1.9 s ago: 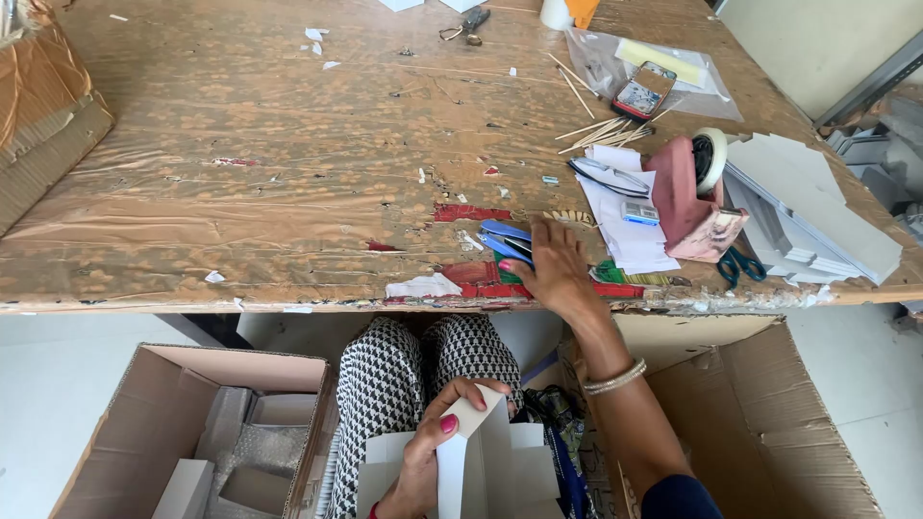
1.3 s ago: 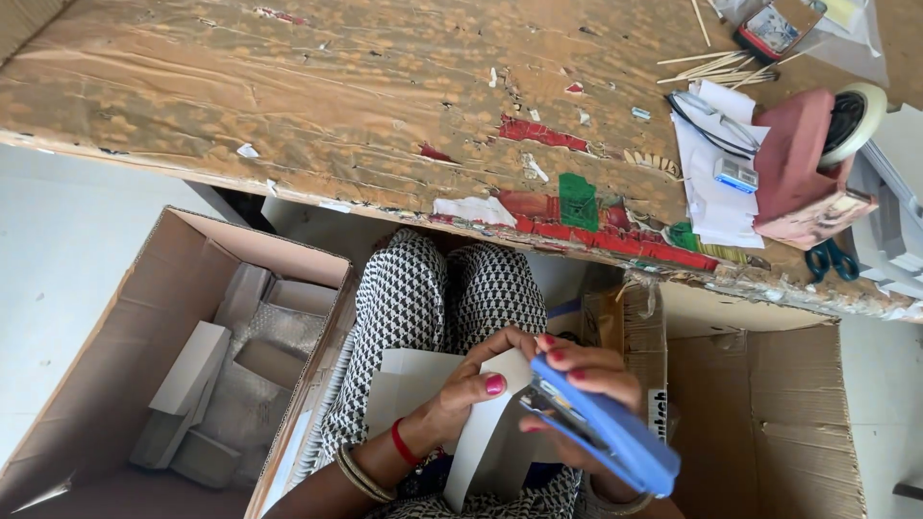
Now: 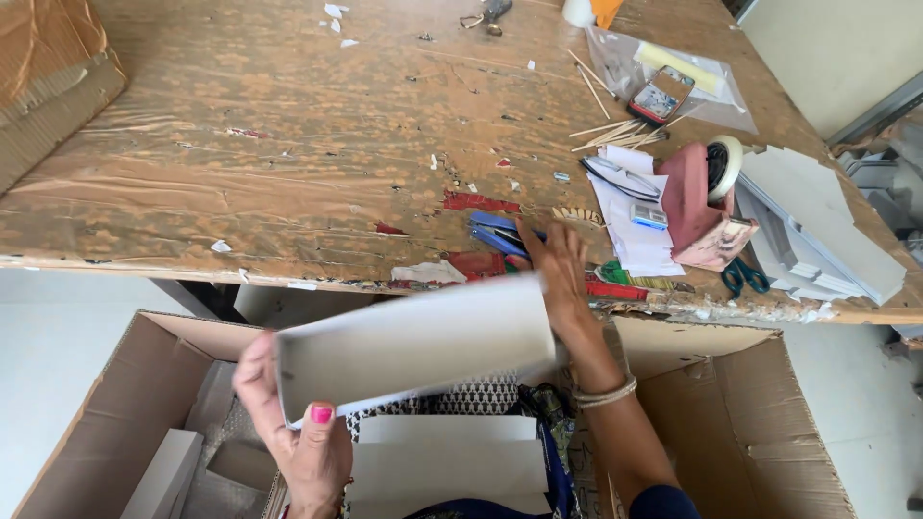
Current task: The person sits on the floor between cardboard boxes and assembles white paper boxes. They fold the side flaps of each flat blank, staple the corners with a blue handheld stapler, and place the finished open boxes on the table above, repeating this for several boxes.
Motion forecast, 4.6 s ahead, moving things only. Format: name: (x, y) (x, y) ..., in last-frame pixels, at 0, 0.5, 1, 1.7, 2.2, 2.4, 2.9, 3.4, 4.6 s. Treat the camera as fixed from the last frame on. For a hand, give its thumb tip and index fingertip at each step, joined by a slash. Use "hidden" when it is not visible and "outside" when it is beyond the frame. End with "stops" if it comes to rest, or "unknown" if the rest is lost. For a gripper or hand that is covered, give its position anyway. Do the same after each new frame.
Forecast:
blue handheld stapler: (505, 236) (511, 234) (511, 234) (511, 234) (593, 247) (589, 354) (539, 457) (561, 426) (523, 235)
white paper box: (415, 347) (464, 398) (495, 442) (479, 452) (481, 452) (491, 484) (490, 509) (493, 496) (207, 461)
left hand: (339, 408)/(310, 336) (455, 394)/(420, 336) (467, 459)/(476, 443) (454, 439)/(484, 428) (463, 424)/(487, 415) (467, 419)/(492, 410) (473, 439)/(504, 421) (468, 432)/(499, 406) (439, 482)/(450, 430)
right hand: (510, 268)/(524, 206) (479, 419)/(491, 354) (554, 412)/(519, 438) (522, 347)/(526, 351) (584, 261)/(567, 234) (565, 382)/(567, 330) (482, 475)/(502, 428) (505, 429)/(522, 397) (487, 481)/(473, 442)

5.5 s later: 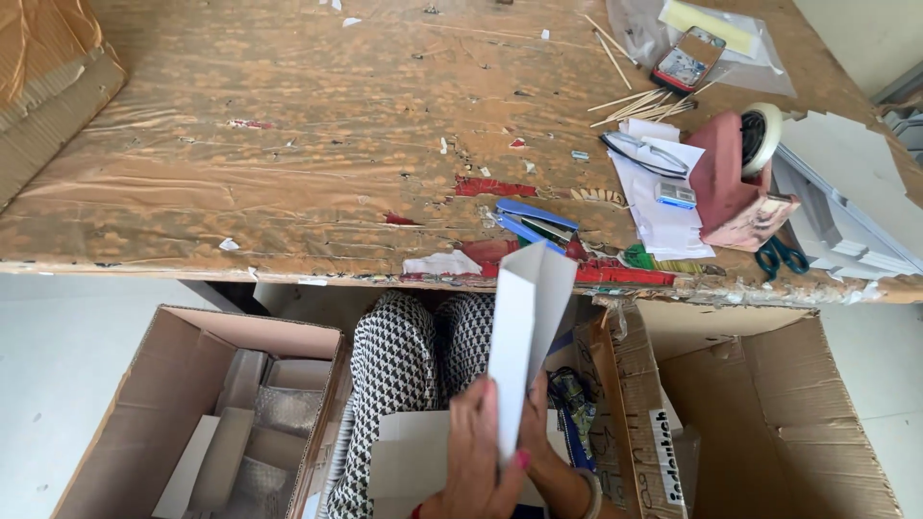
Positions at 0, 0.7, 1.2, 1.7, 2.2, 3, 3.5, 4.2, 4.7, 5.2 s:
blue handheld stapler: (537, 226) (537, 226) (537, 226) (533, 222) (604, 347) (582, 410) (565, 297) (532, 224) stops
white paper box: (525, 353) (504, 427) (500, 446) (493, 438) (493, 448) (490, 446) (488, 439) (475, 386) (505, 430) (496, 453)
left hand: (515, 445)/(494, 386) (491, 436)/(503, 413) (473, 419)/(481, 418) (474, 408)/(502, 394) (477, 396)/(508, 378) (471, 408)/(515, 351) (483, 436)/(498, 380) (474, 393)/(444, 333) (490, 433)/(498, 416) (470, 432)/(482, 423)
right hand: (510, 383)/(504, 374) (563, 421)/(527, 415) (557, 392)/(542, 400) (526, 241)/(550, 206) (559, 382)/(584, 320) (514, 425)/(548, 372) (536, 339)/(538, 260) (491, 392)/(493, 332) (569, 398)/(535, 432) (537, 390)/(536, 407)

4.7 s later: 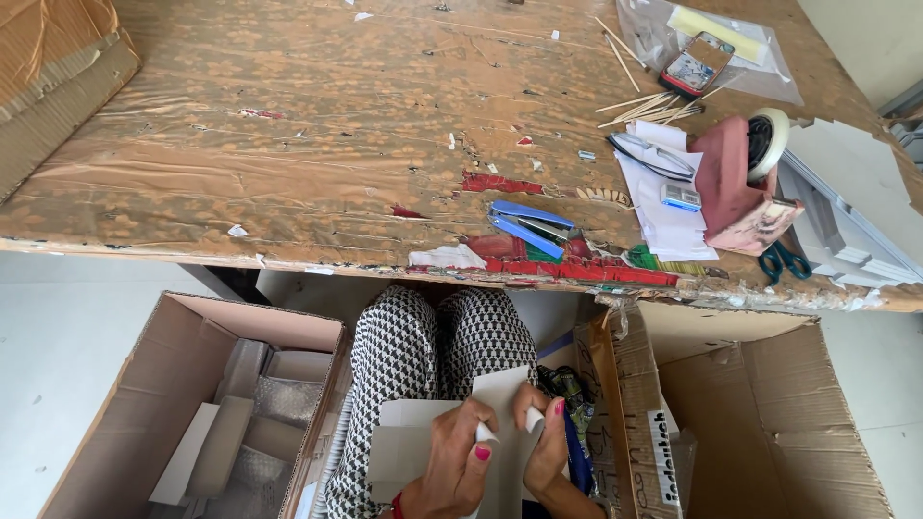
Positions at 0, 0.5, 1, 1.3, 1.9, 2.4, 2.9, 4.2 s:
blue handheld stapler: (532, 228) (532, 228) (521, 216) (596, 291) (558, 456) (594, 435) (554, 236) (539, 213)
white paper box: (500, 435) (492, 460) (501, 446) (500, 471) (506, 498) (513, 478) (451, 461) (233, 450)
white paper box: (407, 444) (407, 444) (407, 444) (407, 444) (407, 444) (407, 444) (407, 444) (502, 382)
left hand: (486, 440)/(495, 422) (466, 440)/(478, 430) (481, 420)/(511, 409) (477, 409)/(506, 401) (485, 425)/(528, 409) (497, 416)/(532, 367) (432, 429)/(433, 388) (440, 404)/(455, 394)
right hand: (566, 404)/(531, 438) (535, 397)/(533, 414) (519, 232)/(534, 196) (627, 293)/(587, 263) (499, 465)/(525, 423) (528, 430)/(565, 401) (541, 268)/(565, 207) (519, 399)/(530, 380)

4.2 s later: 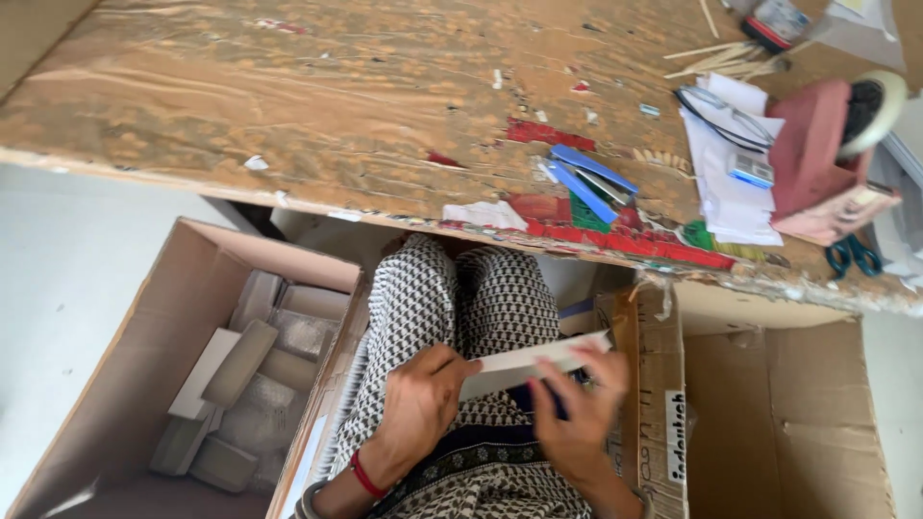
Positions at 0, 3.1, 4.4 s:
blue handheld stapler: (591, 180) hidden (716, 458)
white paper box: (526, 365) hidden (610, 469)
left hand: (454, 373)/(471, 365) (450, 358)/(463, 333) (573, 422)/(600, 370)

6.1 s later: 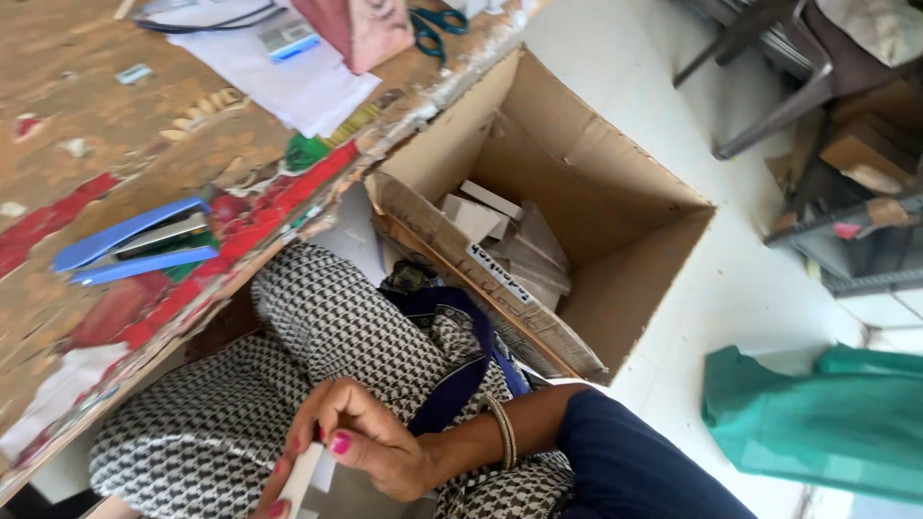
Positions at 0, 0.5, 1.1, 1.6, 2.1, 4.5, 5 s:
blue handheld stapler: (140, 242) (140, 242) (248, 314) outside (386, 483) (158, 268) (158, 268)
white paper box: (325, 487) (369, 496) (374, 488) outside (372, 510) hidden hidden
right hand: (342, 429)/(334, 451) (220, 400)/(191, 383) (303, 306)/(245, 286) outside (345, 510)/(339, 463) (363, 435)/(357, 441) (354, 452)/(353, 464)

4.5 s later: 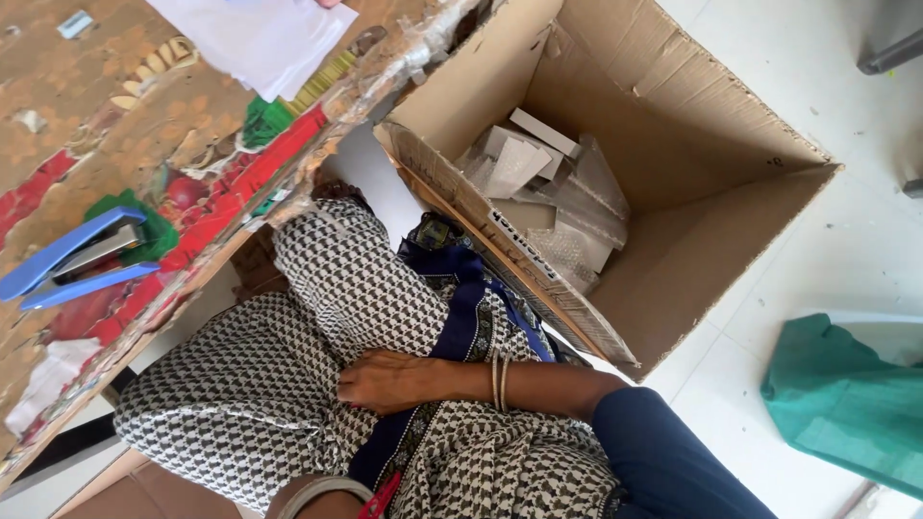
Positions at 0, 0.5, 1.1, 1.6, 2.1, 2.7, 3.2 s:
stack of flat white box blanks: hidden hidden hidden outside outside (299, 416) (245, 428)
right hand: (367, 390)/(360, 394) (359, 402)/(356, 414) (344, 418)/(333, 426) outside outside (415, 366)/(335, 373) (262, 383)/(226, 358)

